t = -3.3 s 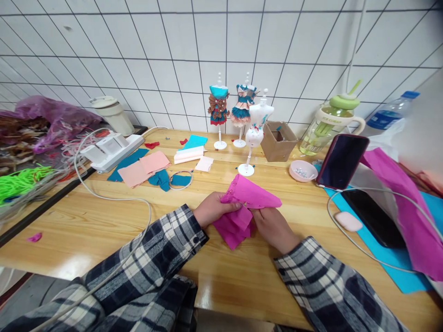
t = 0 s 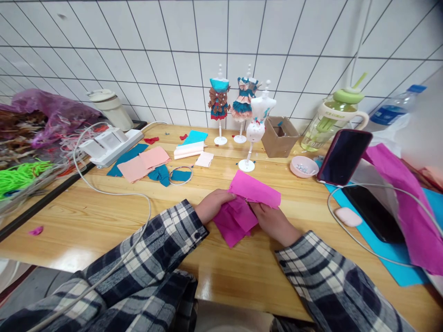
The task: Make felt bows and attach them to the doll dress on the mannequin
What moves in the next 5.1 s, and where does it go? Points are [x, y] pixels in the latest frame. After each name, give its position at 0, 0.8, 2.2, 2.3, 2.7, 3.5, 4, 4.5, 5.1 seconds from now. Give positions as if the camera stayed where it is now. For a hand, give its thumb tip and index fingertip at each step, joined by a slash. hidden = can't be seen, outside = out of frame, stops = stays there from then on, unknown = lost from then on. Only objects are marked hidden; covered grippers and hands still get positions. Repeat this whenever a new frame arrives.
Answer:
magenta felt sheet: [235, 221] [236, 224] [235, 229] [235, 230] [235, 232] [238, 235] stops
magenta felt piece: [255, 189] [250, 184] [249, 184] [249, 185] [250, 185] [250, 180] [249, 182] [247, 182] [251, 177]
left hand: [238, 197]/[242, 202] [237, 201]/[240, 208] [244, 199]/[246, 195] [245, 201]/[248, 196] [246, 202]/[249, 196] [249, 204]/[251, 200] [250, 206]/[253, 197] [244, 196]/[244, 202] [247, 207]/[250, 198]
right hand: [249, 204]/[242, 201] [248, 198]/[249, 213] [257, 193]/[255, 205] [257, 193]/[256, 206] [256, 194]/[254, 204] stops

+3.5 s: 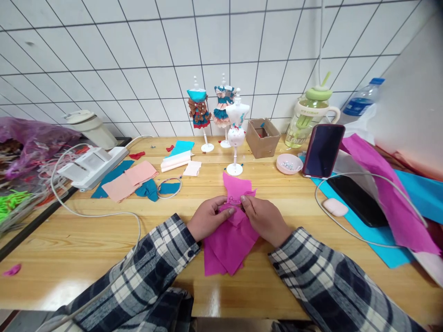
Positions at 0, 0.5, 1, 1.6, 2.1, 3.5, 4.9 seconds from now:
magenta felt sheet: [230, 243] [230, 243] [230, 244] [232, 245] [233, 245] [226, 225] [226, 217]
magenta felt piece: [237, 185] [236, 187] [235, 188] [238, 182] [239, 181] [307, 233] hidden
small metal thread snips: [239, 206] [239, 206] [239, 206] [239, 207] [238, 208] [271, 190] hidden
left hand: [237, 210]/[240, 205] [239, 211]/[242, 202] [232, 202]/[234, 207] [236, 212]/[240, 203] [237, 213]/[240, 202] [221, 196]/[216, 196] [227, 207]/[228, 191]
right hand: [242, 198]/[243, 209] [243, 198]/[245, 207] [242, 199]/[245, 208] [242, 199]/[244, 208] [241, 200]/[243, 208] [289, 188]/[280, 196] [246, 189]/[248, 183]

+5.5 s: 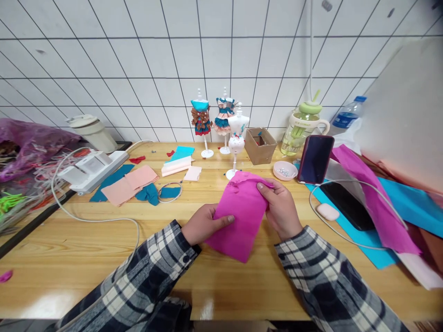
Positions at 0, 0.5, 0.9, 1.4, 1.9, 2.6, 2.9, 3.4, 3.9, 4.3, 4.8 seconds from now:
magenta felt sheet: [240, 215] [240, 213] [224, 200] [221, 197] [225, 201] [225, 200] [226, 201] [226, 201] [226, 210] [225, 210] [223, 208]
small metal thread snips: hidden hidden [264, 198] [258, 209] [252, 216] [251, 215] stops
left hand: [237, 219]/[236, 220] [235, 216]/[238, 217] [220, 200]/[223, 202] [217, 199]/[220, 201] [223, 203]/[224, 205] [223, 202]/[224, 205] [223, 203]/[224, 205] [223, 203]/[224, 205] [217, 198]/[225, 196] [229, 217]/[231, 203] [226, 209]/[228, 201]
right hand: [259, 185]/[260, 180] [260, 182]/[256, 179] [262, 201]/[266, 197] [257, 196]/[260, 213] [249, 201]/[255, 219] stops

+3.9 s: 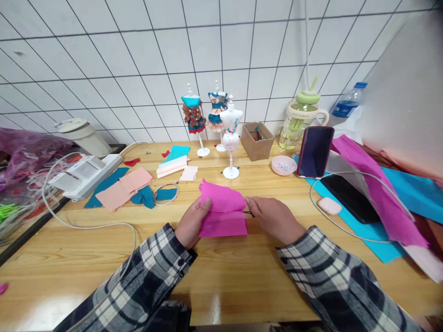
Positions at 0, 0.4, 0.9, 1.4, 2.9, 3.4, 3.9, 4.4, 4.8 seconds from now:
left hand: [212, 199]/[222, 196] [226, 218]/[228, 203] [223, 209]/[225, 201] [223, 208]/[225, 199] [227, 214]/[226, 200] [227, 215]/[226, 200] [226, 214]/[226, 200] [229, 218]/[229, 205] [229, 218]/[228, 205]

